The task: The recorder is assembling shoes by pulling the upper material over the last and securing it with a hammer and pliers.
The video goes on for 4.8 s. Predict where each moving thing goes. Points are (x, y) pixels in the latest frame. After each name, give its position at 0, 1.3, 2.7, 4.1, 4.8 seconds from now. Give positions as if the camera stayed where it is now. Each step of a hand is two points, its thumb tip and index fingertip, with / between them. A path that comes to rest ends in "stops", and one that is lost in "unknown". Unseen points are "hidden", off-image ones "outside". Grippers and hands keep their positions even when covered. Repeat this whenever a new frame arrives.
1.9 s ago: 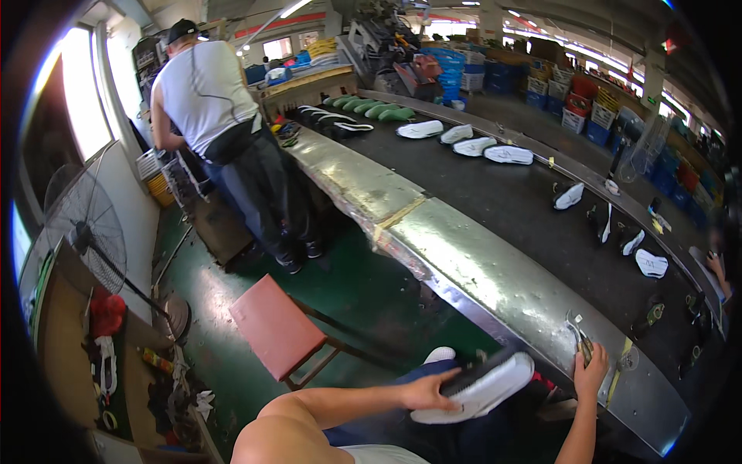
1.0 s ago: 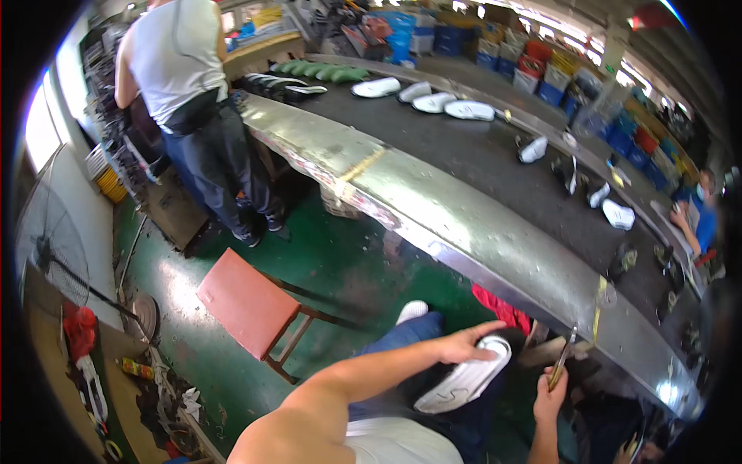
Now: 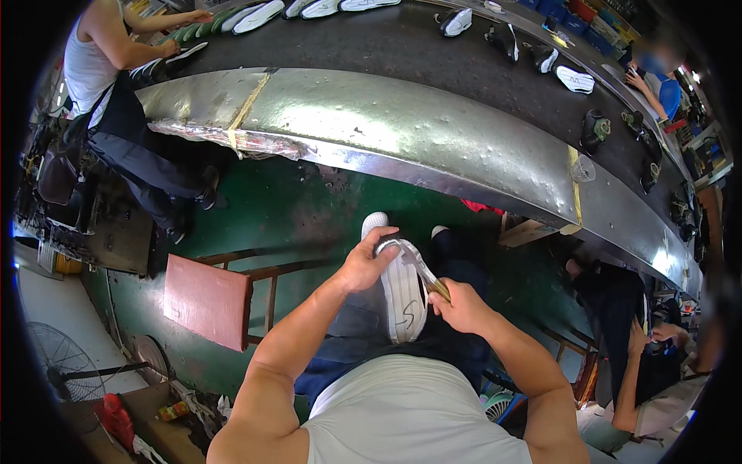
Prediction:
black shoe with white insole on green last: (402, 290) (427, 298) (443, 293) (456, 274) (441, 297)
metal lasting pliers with yellowish handles: (425, 274) (464, 260) (456, 294) (491, 321) (461, 314)
left hand: (397, 251)/(398, 229) (415, 281)/(410, 266) (424, 292)/(421, 276) (427, 294)/(440, 249) (427, 293)/(425, 282)
right hand: (431, 297)/(431, 297) (445, 282)/(454, 273) (469, 317)/(474, 294) (476, 340)/(473, 333) (470, 338)/(471, 316)

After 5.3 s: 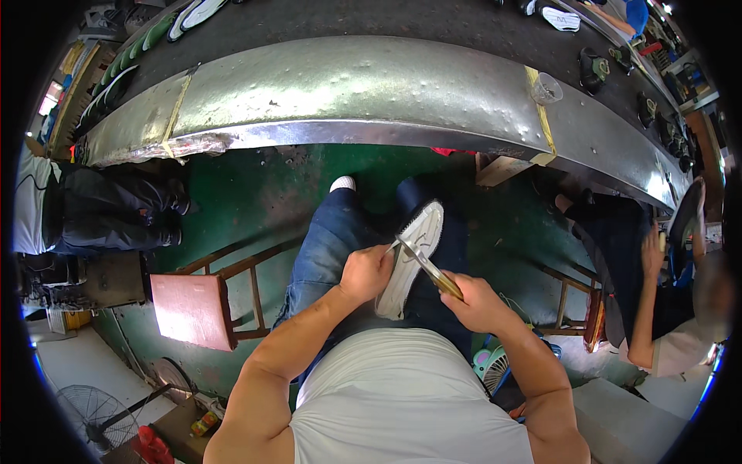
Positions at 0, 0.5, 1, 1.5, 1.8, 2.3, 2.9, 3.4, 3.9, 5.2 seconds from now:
black shoe with white insole on green last: (409, 259) (409, 259) (399, 255) (405, 260) (408, 264) (408, 260) (402, 260) (412, 259) (406, 253) (406, 155)
metal lasting pliers with yellowish handles: (429, 267) (433, 262) (413, 268) (428, 278) (438, 235) (419, 286) (423, 297) (418, 319) (420, 274) (427, 293)
left hand: (391, 255)/(392, 251) (391, 239)/(396, 237) (390, 230)/(399, 227) (407, 234)/(408, 230) (415, 238)/(410, 236) (419, 244)/(415, 238) (405, 257)/(399, 240) (406, 276)/(390, 239) (397, 287)/(381, 244) (368, 147)/(432, 153)
right hand: (444, 299)/(438, 275) (444, 288)/(449, 281) (416, 287)/(417, 284) (434, 289)/(425, 293) (443, 258)/(447, 266) (442, 303)/(440, 276) (441, 306)/(441, 295) (450, 326)/(447, 318) (438, 291)/(440, 292) (409, 236)/(458, 168)

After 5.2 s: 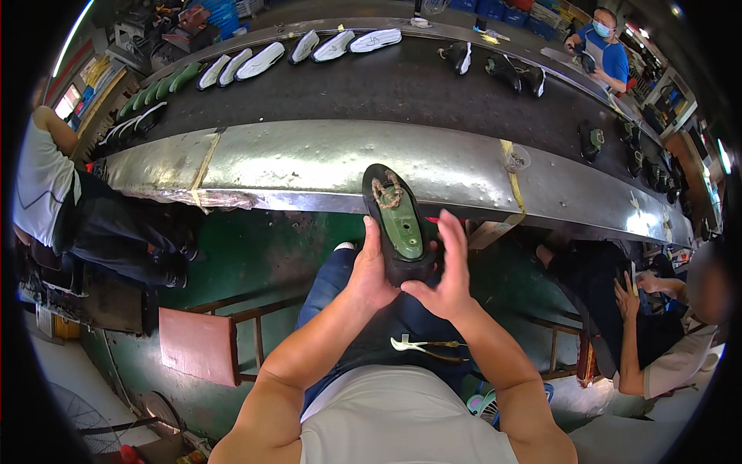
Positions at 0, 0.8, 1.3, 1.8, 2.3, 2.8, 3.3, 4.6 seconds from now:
black shoe with white insole on green last: (398, 224) (408, 219) (377, 153) (414, 79) (421, 79) stops
black shoe with white insole on green last: (376, 41) (376, 41) (376, 41) (376, 41) (392, 42) (363, 66) (369, 309) (384, 302)
left hand: (369, 218)/(418, 222) (404, 211)/(399, 184) (365, 162)/(368, 144) (408, 67)/(406, 74) (386, 53)/(361, 46) (351, 83)/(346, 90) (337, 330)/(340, 297) (396, 271)/(393, 239)
right hand: (400, 283)/(434, 232) (402, 266)/(433, 217) (427, 159)/(435, 140) (432, 147)/(440, 138) (428, 151)/(437, 137) (422, 148)/(429, 133) (413, 286)/(415, 266) (453, 372)/(452, 346)

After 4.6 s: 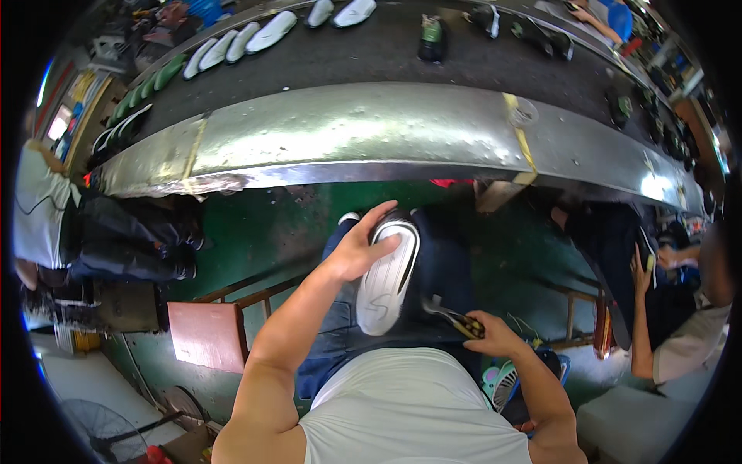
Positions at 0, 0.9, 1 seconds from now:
metal lasting pliers with yellowish handles: (454, 318) (398, 269) (399, 270)
black shoe with white insole on green last: (388, 275) (357, 283) (357, 282)
left hand: (399, 240)/(395, 205) (344, 249)/(344, 227) (344, 250)/(345, 228)
right hand: (467, 345)/(466, 318) (387, 291)/(387, 279) (389, 291)/(389, 278)

